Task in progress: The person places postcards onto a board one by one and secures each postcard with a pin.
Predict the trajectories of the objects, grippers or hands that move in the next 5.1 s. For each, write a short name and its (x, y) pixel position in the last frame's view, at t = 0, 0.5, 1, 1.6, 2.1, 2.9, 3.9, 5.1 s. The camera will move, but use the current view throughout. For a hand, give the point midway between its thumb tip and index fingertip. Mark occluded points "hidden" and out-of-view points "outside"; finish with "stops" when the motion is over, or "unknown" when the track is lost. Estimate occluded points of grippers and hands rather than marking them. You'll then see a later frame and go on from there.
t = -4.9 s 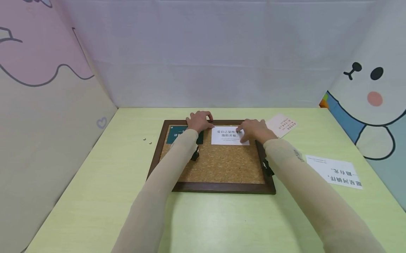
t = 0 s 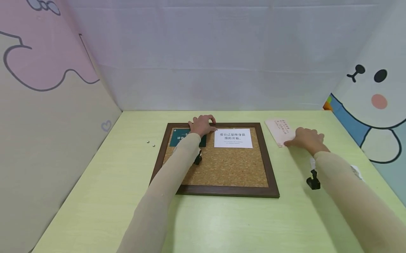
pink postcard with red text: (281, 133) (283, 137) (285, 138) (286, 138) (287, 139) (288, 138) (301, 127) (273, 124)
left hand: (215, 126) (215, 126) (215, 126) (215, 126) (215, 126) (215, 126) (215, 126) (199, 123)
right hand: (290, 143) (297, 143) (299, 143) (298, 147) (300, 144) (308, 137) (322, 123) (292, 118)

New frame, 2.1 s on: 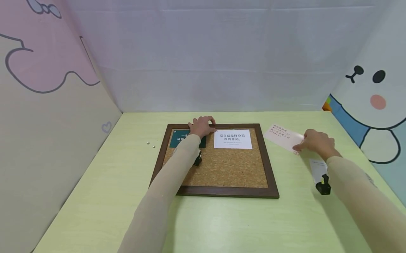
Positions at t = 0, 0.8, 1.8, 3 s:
pink postcard with red text: (285, 139) (287, 138) (299, 127) (271, 123)
left hand: (214, 127) (215, 127) (214, 128) (199, 124)
right hand: (299, 144) (307, 138) (321, 124) (291, 119)

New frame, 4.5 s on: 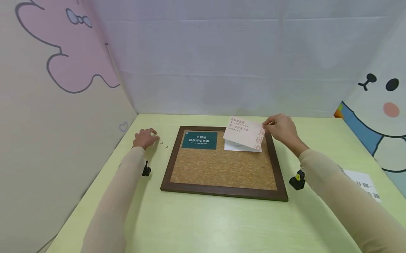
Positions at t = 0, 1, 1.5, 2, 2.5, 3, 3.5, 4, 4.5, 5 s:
pink postcard with red text: (244, 133) (231, 138) (223, 140) (217, 142) (209, 148) (201, 155) (197, 161) (196, 164) stops
right hand: (263, 126) (249, 131) (242, 132) (234, 134) (225, 138) (217, 145) (213, 150) (212, 154) (213, 153) (210, 164)

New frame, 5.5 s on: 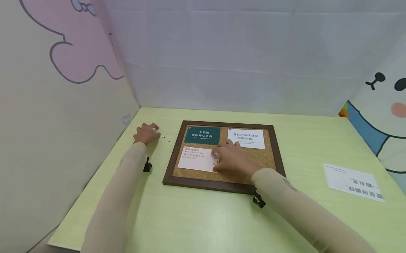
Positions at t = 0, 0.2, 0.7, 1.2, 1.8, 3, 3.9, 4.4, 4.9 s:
left hand: (158, 131) (157, 131) (159, 133) (162, 136) (162, 135) stops

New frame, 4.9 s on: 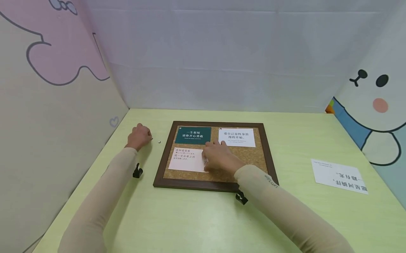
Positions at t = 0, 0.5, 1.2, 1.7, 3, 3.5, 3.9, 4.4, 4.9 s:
small metal pin: (152, 138) (152, 137) (162, 133) (170, 141) (175, 149) stops
left hand: (149, 138) (149, 136) (159, 133) (167, 141) (173, 148) (173, 149) (172, 149) (174, 141) (174, 141)

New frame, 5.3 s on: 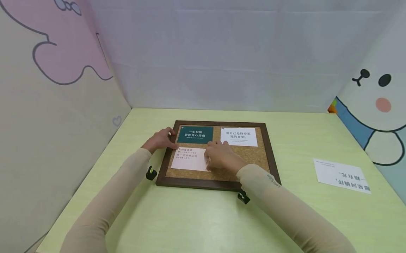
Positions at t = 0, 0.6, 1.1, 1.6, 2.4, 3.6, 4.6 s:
right hand: (206, 167) (206, 166) (205, 165) (211, 158) (262, 143) (314, 163) (316, 165)

